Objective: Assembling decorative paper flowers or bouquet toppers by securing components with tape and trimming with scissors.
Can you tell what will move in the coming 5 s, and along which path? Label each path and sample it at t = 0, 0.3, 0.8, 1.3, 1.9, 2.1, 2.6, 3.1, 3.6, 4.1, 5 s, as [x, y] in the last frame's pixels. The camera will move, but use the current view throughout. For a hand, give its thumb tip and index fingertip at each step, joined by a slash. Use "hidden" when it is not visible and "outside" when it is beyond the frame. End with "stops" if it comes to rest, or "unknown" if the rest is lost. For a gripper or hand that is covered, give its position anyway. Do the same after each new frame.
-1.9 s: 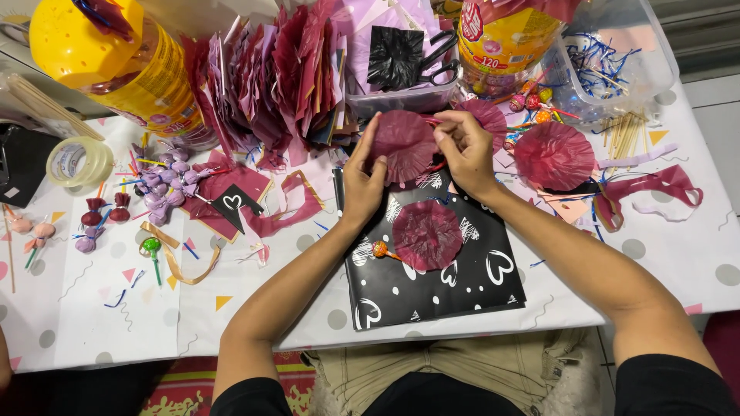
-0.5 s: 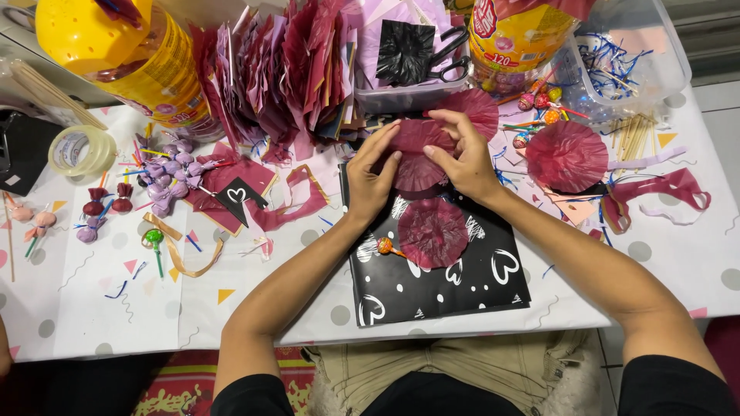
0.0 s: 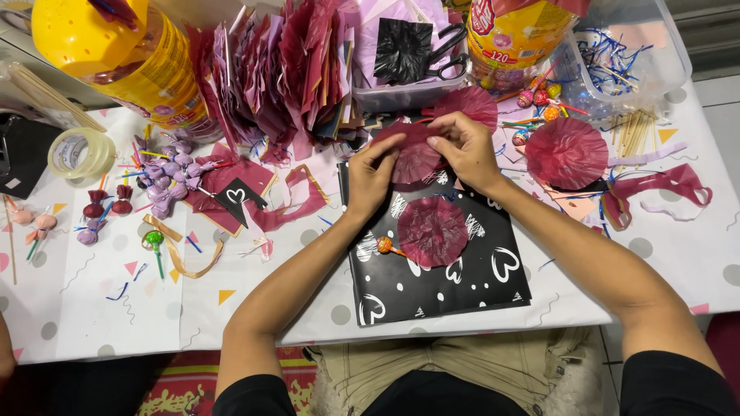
maroon crinkled wrapper circle: [409, 155] [357, 120] [342, 123] [370, 124] [397, 135] [424, 133] [417, 143] [413, 145] [392, 138] [401, 147] [409, 142]
orange lollipop: [385, 245] [385, 245] [385, 245] [379, 247] [416, 136] hidden hidden hidden [404, 137] [412, 149] hidden
left hand: [395, 153]/[403, 135] [359, 141]/[341, 113] [346, 143]/[324, 118] [362, 142]/[359, 116] [391, 147]/[342, 104] [393, 155]/[409, 130] [410, 155]/[404, 132] [413, 157]/[406, 134] [393, 141]/[385, 128] [402, 149]/[395, 137] [409, 155]/[396, 128]
right hand: [431, 136]/[432, 122] [480, 92]/[472, 89] [471, 121]/[465, 120] [377, 262]/[370, 237] [411, 147]/[417, 126] [428, 138]/[421, 140] [429, 148]/[426, 155] [431, 151]/[428, 153] [429, 132]/[430, 119] [445, 135]/[430, 114] [412, 152]/[408, 150]

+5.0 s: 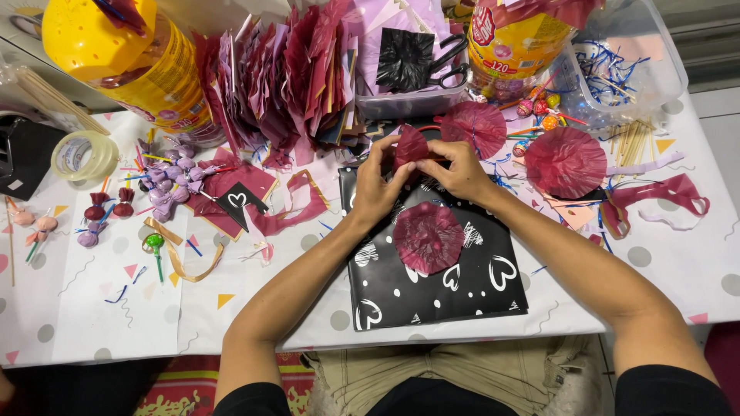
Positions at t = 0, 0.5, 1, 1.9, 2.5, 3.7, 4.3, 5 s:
maroon crinkled wrapper circle: [412, 149] [415, 148] [435, 133] [418, 155] [412, 170] [405, 168] [409, 169] [432, 149]
left hand: [412, 162]/[399, 135] [417, 168]/[397, 131] [410, 168]/[413, 144] [407, 173]/[408, 153] [423, 182]/[417, 155] [434, 162]/[431, 172] [420, 164]/[408, 163] [430, 164]/[429, 128]
right hand: [414, 160]/[410, 157] [417, 153]/[414, 156] [432, 139]/[428, 131] [417, 160]/[410, 151] [414, 169]/[408, 160] [402, 167]/[406, 172] [403, 182]/[407, 161] [429, 148]/[431, 137]

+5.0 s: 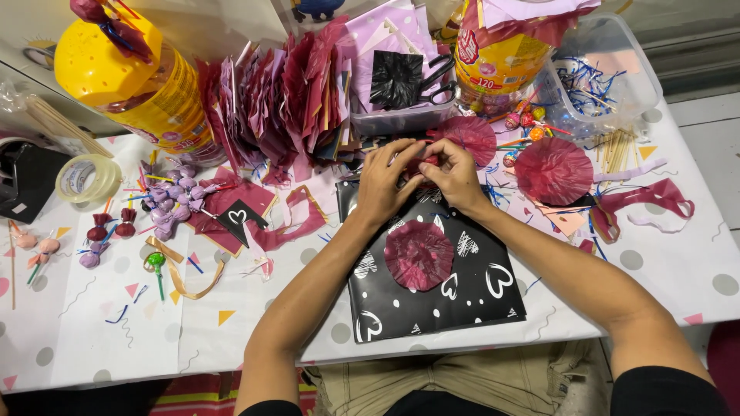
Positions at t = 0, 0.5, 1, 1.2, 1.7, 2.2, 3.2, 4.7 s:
left hand: [424, 177]/[421, 143] [423, 171]/[427, 151] [425, 168]/[423, 155] [420, 168]/[413, 158] [425, 176]/[423, 159] [414, 166]/[410, 165] [415, 167]/[411, 165] [415, 162]/[417, 163]

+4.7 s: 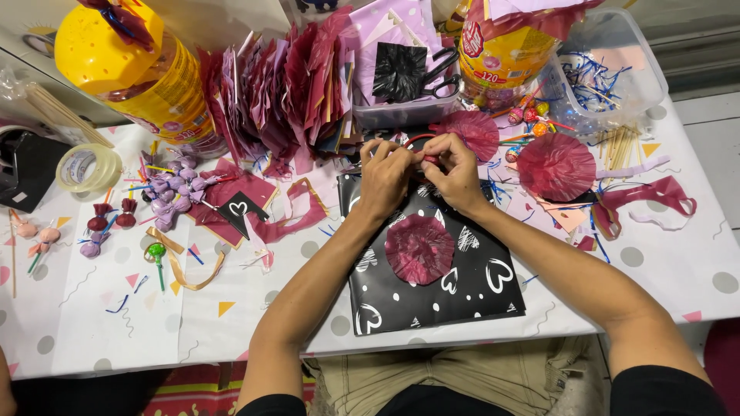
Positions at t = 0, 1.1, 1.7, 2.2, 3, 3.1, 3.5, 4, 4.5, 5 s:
maroon crinkled wrapper circle: [425, 159] [417, 158] [421, 158] [341, 143] [353, 143] stops
maroon crinkled wrapper circle: [472, 135] [472, 135] [472, 135] [463, 143] [448, 183] stops
orange lollipop: hidden [417, 158] [421, 158] [341, 143] [353, 143] stops
left hand: [417, 157]/[419, 157] [404, 156]/[404, 162] [414, 157]/[412, 159] [349, 140]/[364, 148] [361, 139]/[370, 150] stops
right hand: [422, 161]/[427, 153] [413, 162]/[410, 147] [435, 140]/[427, 149] [468, 132]/[467, 118] [488, 119]/[478, 114] [496, 115]/[489, 113] [488, 123]/[484, 120] [574, 61]/[579, 63] [585, 64]/[579, 63] [583, 106]/[582, 84]

